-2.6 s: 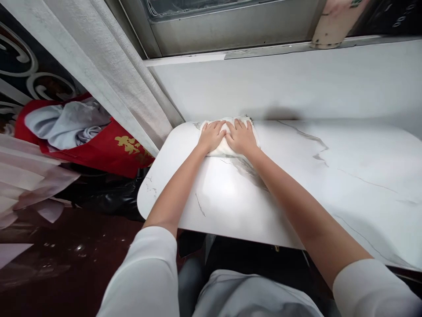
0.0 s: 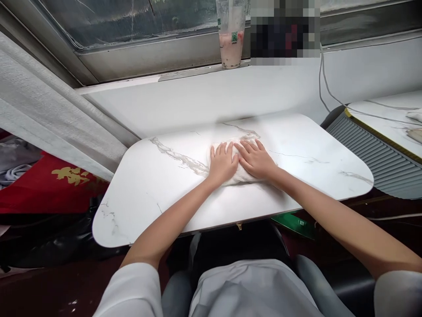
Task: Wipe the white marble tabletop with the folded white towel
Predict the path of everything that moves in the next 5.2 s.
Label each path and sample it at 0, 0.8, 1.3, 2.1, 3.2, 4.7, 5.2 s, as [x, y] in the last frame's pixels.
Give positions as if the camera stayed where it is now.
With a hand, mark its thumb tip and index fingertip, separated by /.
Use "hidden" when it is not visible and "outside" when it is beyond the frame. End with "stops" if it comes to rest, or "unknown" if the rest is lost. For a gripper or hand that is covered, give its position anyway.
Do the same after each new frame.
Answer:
folded white towel: [240, 165] [256, 185] [252, 135] [253, 138] [288, 164] [312, 148] [323, 181]
left hand: [235, 153]/[232, 143] [257, 174]/[252, 160] [249, 125]/[248, 120] [253, 129]/[250, 122] [288, 154]/[282, 143] [310, 141]/[305, 131] [326, 170]/[317, 155]
right hand: [239, 156]/[234, 144] [258, 174]/[252, 161] [252, 125]/[247, 120] [256, 131]/[253, 124] [292, 156]/[285, 145] [316, 139]/[308, 131] [331, 172]/[323, 157]

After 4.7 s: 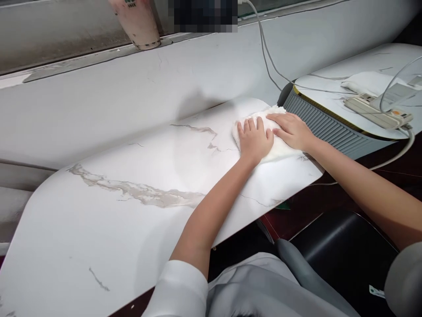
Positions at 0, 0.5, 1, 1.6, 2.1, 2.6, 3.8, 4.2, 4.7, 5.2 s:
folded white towel: [270, 137] [285, 172] [278, 177] [229, 128] [218, 124] [228, 176] [185, 144] [182, 138] [182, 173] [179, 231]
left hand: [267, 130]/[260, 119] [285, 162]/[275, 145] [277, 168]/[266, 150] [225, 120]/[221, 111] [214, 115]/[212, 108] [225, 168]/[220, 152] [176, 135]/[176, 126] [172, 130]/[174, 121] [172, 164]/[171, 150] [169, 226]/[166, 201]
right hand: [272, 127]/[263, 118] [291, 163]/[281, 146] [280, 166]/[271, 150] [229, 119]/[225, 110] [220, 115]/[215, 107] [230, 168]/[224, 151] [181, 135]/[178, 124] [178, 130]/[174, 120] [177, 164]/[174, 148] [173, 227]/[166, 201]

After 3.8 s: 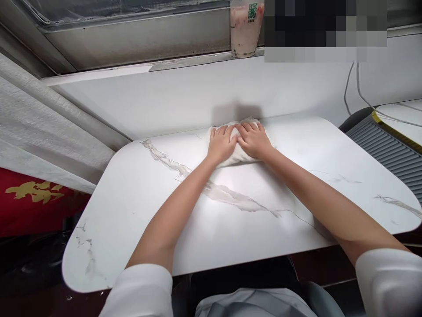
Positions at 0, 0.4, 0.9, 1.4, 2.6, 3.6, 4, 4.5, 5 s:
folded white towel: [237, 145] [236, 139] [232, 172] [225, 227] [193, 144] [168, 230] [159, 244] [155, 182] [150, 152]
left hand: [234, 135]/[234, 127] [230, 129]/[232, 122] [227, 160]/[227, 148] [219, 218]/[217, 194] [188, 135]/[191, 128] [161, 214]/[164, 192] [150, 233]/[154, 208] [147, 174]/[152, 161] [147, 143]/[151, 135]
right hand: [239, 136]/[235, 126] [236, 131]/[233, 121] [232, 162]/[230, 146] [222, 221]/[219, 194] [193, 136]/[192, 128] [162, 222]/[162, 194] [151, 242]/[151, 210] [154, 171]/[155, 161] [152, 143]/[155, 139]

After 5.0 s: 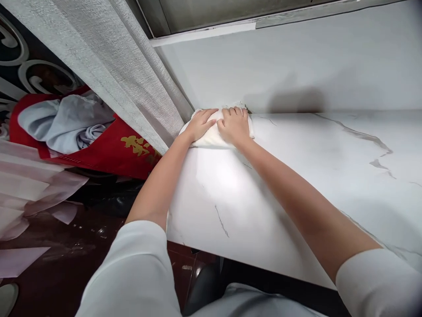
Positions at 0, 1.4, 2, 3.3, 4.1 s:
folded white towel: [215, 129] [190, 211] [208, 149] [235, 160] [287, 227]
left hand: [216, 119]/[218, 111] [184, 207]/[189, 182] [205, 141]/[207, 131] [232, 149]/[235, 137] [289, 214]/[286, 187]
right hand: [222, 119]/[222, 116] [183, 215]/[191, 185] [206, 146]/[207, 131] [238, 154]/[238, 137] [292, 222]/[287, 188]

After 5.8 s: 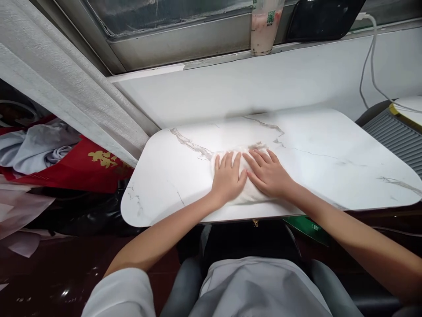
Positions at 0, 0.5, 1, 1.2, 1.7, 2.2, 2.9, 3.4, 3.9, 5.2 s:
folded white towel: [247, 179] [267, 198] [274, 176] stops
left hand: [244, 169]/[240, 154] [265, 187]/[260, 168] [267, 169]/[263, 154] stops
right hand: [247, 171]/[242, 155] [269, 188]/[259, 170] [307, 28]/[326, 3] [300, 29]/outside [298, 31]/outside [326, 20]/outside [298, 36]/outside [324, 23]/outside [317, 40]/outside [328, 15]/outside

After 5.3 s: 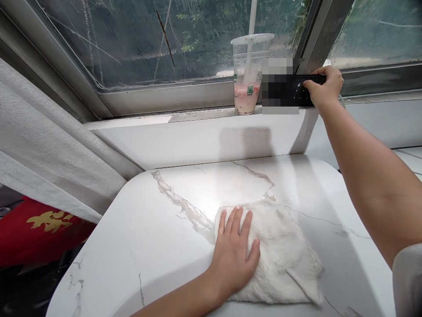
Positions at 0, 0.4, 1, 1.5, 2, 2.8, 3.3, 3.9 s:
folded white towel: [266, 254] [266, 253] [265, 255] [261, 255] [273, 309] [260, 186] [259, 174] [277, 218]
left hand: [257, 241]/[252, 214] [257, 240]/[253, 213] [255, 238]/[252, 213] [256, 235]/[252, 211] [268, 285]/[263, 246] [261, 176]/[258, 166] [260, 164]/[258, 156] [278, 203]/[272, 188]
right hand: [306, 85]/[309, 76] [315, 86]/[317, 72] [260, 202]/[248, 190] [259, 222]/[248, 208] [272, 277]/[259, 243] [265, 172]/[260, 167] [265, 161]/[262, 159] [283, 202]/[278, 186]

